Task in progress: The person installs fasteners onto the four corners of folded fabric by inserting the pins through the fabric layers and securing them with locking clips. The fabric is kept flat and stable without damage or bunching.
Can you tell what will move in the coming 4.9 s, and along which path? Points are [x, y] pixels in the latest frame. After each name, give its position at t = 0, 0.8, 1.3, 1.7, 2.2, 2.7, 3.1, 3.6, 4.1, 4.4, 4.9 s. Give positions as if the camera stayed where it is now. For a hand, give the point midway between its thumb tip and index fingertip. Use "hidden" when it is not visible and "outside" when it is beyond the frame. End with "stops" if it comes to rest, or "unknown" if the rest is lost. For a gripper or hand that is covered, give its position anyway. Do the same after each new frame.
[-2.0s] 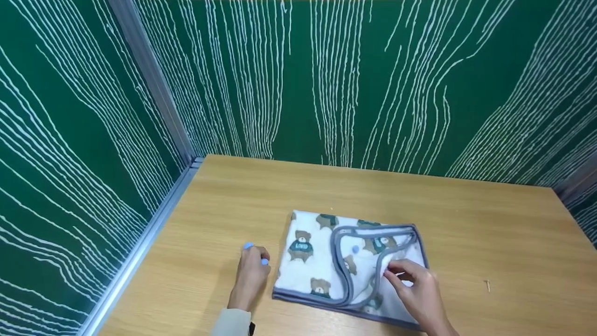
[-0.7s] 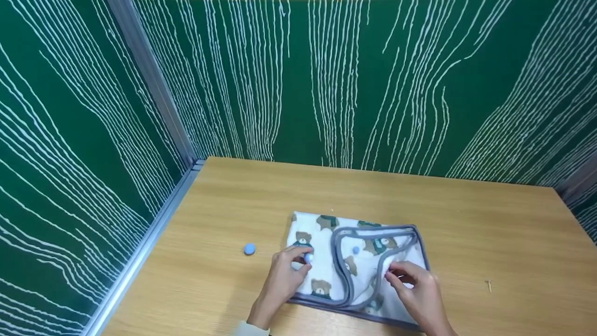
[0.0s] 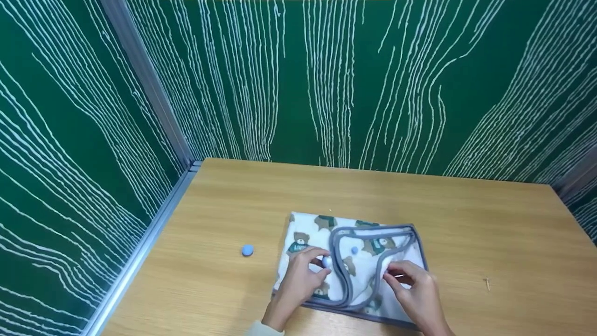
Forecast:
round blue locking clip: [326, 262] [344, 265] [355, 267] [362, 269] [367, 271] [370, 272] [372, 274] hidden hidden hidden hidden
left hand: [343, 260] [361, 264] [371, 265] [378, 267] [384, 268] [387, 269] [388, 272] [394, 274] [390, 268] [375, 253] [352, 240]
right hand: [396, 270] [396, 272] [396, 272] [396, 273] [396, 273] [395, 273] [395, 275] [398, 276] [394, 272] [396, 272] [409, 280]

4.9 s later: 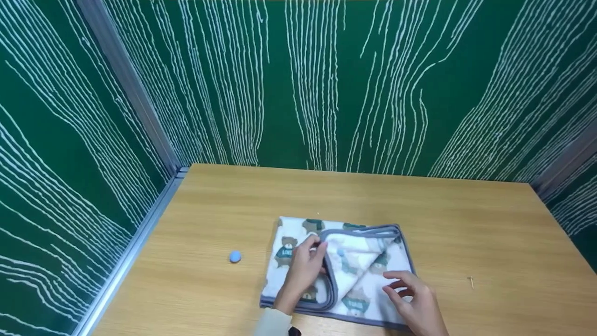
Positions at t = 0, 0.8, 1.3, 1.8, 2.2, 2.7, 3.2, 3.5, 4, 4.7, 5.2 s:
thin metal fastener pin: [471, 282] [471, 282] [471, 282] [471, 282] [471, 282] [471, 282] hidden hidden hidden [489, 298] [488, 301]
left hand: [339, 243] [332, 255] [347, 266] [376, 290] [392, 308] [394, 317] [394, 319] [399, 323] [411, 330] outside [408, 311]
right hand: [395, 280] [425, 286] [445, 289] [464, 289] [468, 285] [475, 279] [477, 289] stops

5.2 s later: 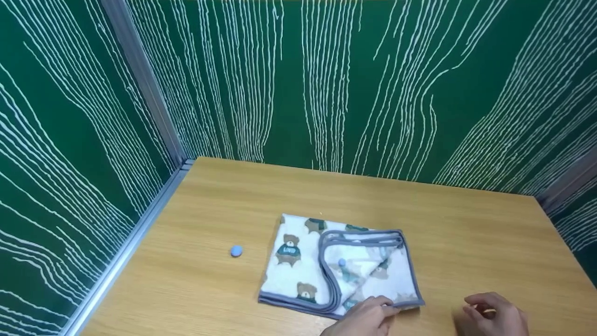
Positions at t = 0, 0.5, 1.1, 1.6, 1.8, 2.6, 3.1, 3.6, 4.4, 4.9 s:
thin metal fastener pin: [489, 311] [465, 304] [436, 297] [409, 282] [397, 276] hidden hidden hidden hidden hidden
left hand: [407, 315] [403, 300] [393, 282] [386, 277] [388, 277] [393, 283] [397, 287] [396, 293] [347, 276] [323, 263]
right hand: [478, 302] [465, 303] [450, 293] [424, 283] [412, 277] [396, 272] [401, 273] [403, 275] stops

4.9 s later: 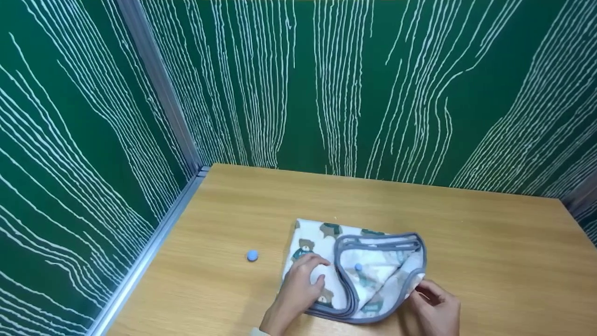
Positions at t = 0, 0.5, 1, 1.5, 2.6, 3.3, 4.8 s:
round blue locking clip: [253, 256] [253, 256] [253, 256] hidden [264, 260] [296, 255] [347, 261]
left hand: [339, 268] [313, 258] [294, 255] [277, 255] [280, 259] [311, 255] [360, 261]

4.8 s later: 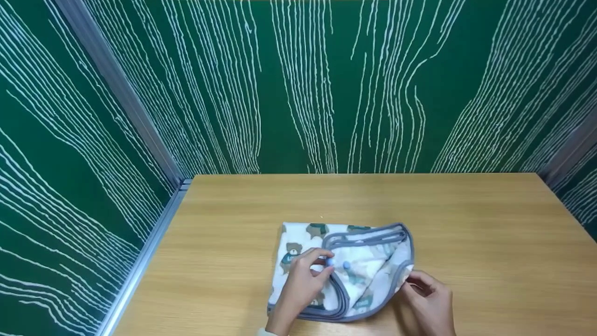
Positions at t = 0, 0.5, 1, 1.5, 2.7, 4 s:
white bear-print blanket with grey trim: [340, 272] [340, 272] [339, 272] [341, 272] [340, 272] [333, 260]
round blue locking clip: [329, 262] [348, 266] [361, 271] [376, 273] hidden hidden
left hand: [346, 259] [366, 264] [378, 270] [392, 273] [399, 272] [361, 250]
right hand: [413, 276] [412, 277] [410, 279] [410, 278] [401, 272] [380, 247]

